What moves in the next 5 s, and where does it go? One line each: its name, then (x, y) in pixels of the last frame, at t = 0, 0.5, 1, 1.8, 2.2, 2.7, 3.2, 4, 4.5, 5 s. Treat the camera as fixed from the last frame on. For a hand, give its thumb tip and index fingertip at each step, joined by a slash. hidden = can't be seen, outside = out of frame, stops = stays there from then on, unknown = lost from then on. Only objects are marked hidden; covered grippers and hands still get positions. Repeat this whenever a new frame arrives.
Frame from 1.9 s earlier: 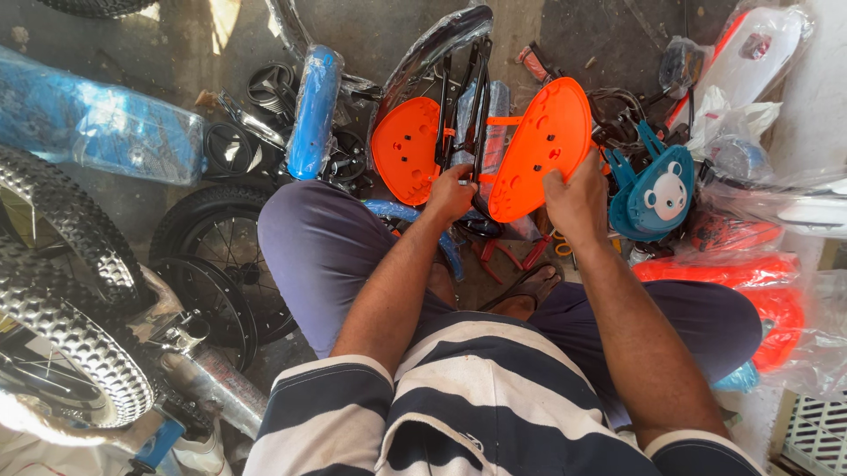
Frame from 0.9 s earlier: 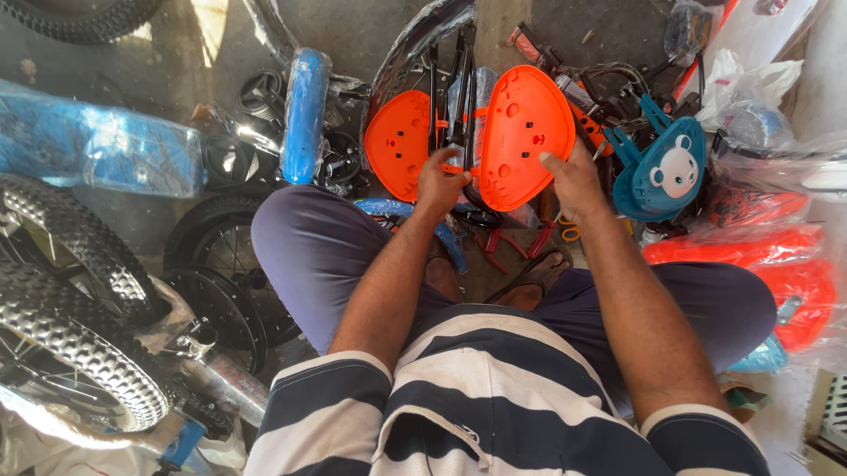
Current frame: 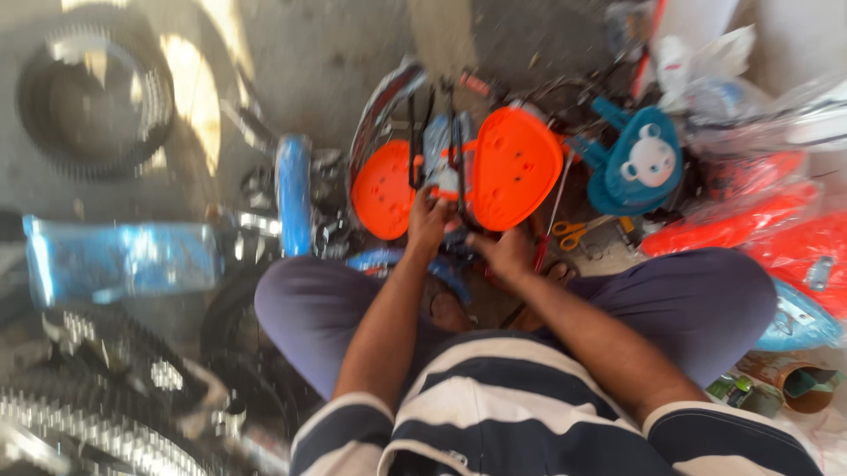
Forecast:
black bicycle carrier rack with wrapped seat pad: (443, 165) (464, 187) (384, 294) (318, 357) (328, 346) (323, 336) (328, 310) (308, 337) stops
orange plastic side guard: (515, 167) (524, 122) (343, 125) (268, 240) (269, 233) (285, 237) (289, 218) (276, 248) (256, 256) (263, 248)
left hand: (443, 200)/(438, 186) (460, 176)/(455, 167) (376, 289)/(376, 273) (317, 307)/(308, 297) (327, 282)/(320, 278) (319, 290)/(311, 288) (317, 273)/(309, 268) (322, 270)/(313, 254) (309, 274)/(302, 259) (315, 281)/(309, 275)
right hand: (467, 240)/(481, 216) (494, 198)/(495, 174) (440, 235)/(422, 202) (347, 249)/(334, 223) (347, 246)/(337, 226) (456, 177)/(457, 171) (507, 259)/(509, 253) (373, 269)/(363, 263) (317, 270)/(310, 261) (336, 259)/(336, 241)

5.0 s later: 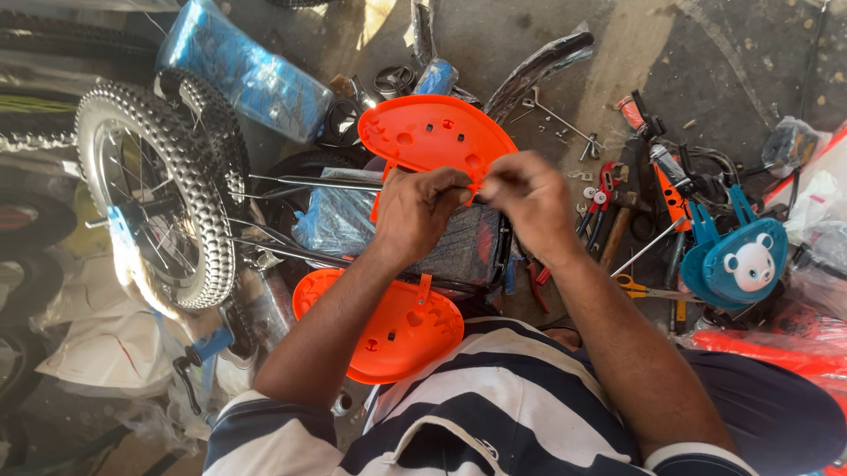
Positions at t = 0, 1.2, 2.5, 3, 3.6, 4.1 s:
black bicycle carrier rack with wrapped seat pad: (421, 235) (447, 250) (441, 251) (438, 249) (447, 251) (476, 264)
orange plastic side guard: (438, 136) (424, 155) (446, 135) (447, 132) (449, 135) (503, 143)
left hand: (467, 193)/(464, 185) (450, 213)/(461, 201) (457, 196)/(458, 189) (461, 207)/(459, 188) (477, 223)/(464, 191) (518, 242)/(508, 203)
right hand: (484, 188)/(493, 173) (473, 200)/(480, 184) (475, 195)/(473, 166) (468, 189)/(471, 162) (476, 192)/(472, 160) (531, 206)/(521, 176)

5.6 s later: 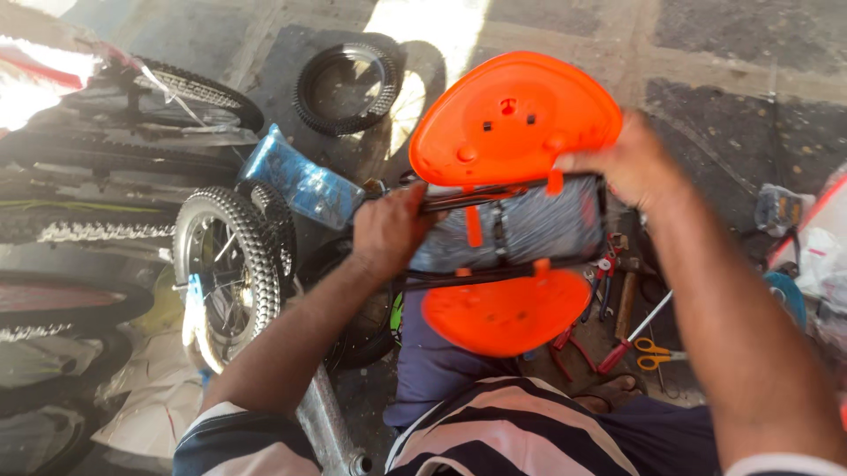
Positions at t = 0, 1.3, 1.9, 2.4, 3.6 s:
black bicycle carrier rack with wrapped seat pad: (503, 227) (477, 290) (470, 281) (467, 281) (475, 281)
orange plastic side guard: (513, 122) (417, 240) (415, 228) (415, 226) (436, 226)
left hand: (442, 213)/(422, 197) (338, 190)/(417, 192) (359, 213)/(415, 206) (352, 208)/(411, 201) (389, 206)/(449, 208)
right hand: (561, 165)/(558, 131) (460, 225)/(451, 193) (457, 219)/(460, 206) (475, 228)/(467, 218) (489, 218)/(486, 217)

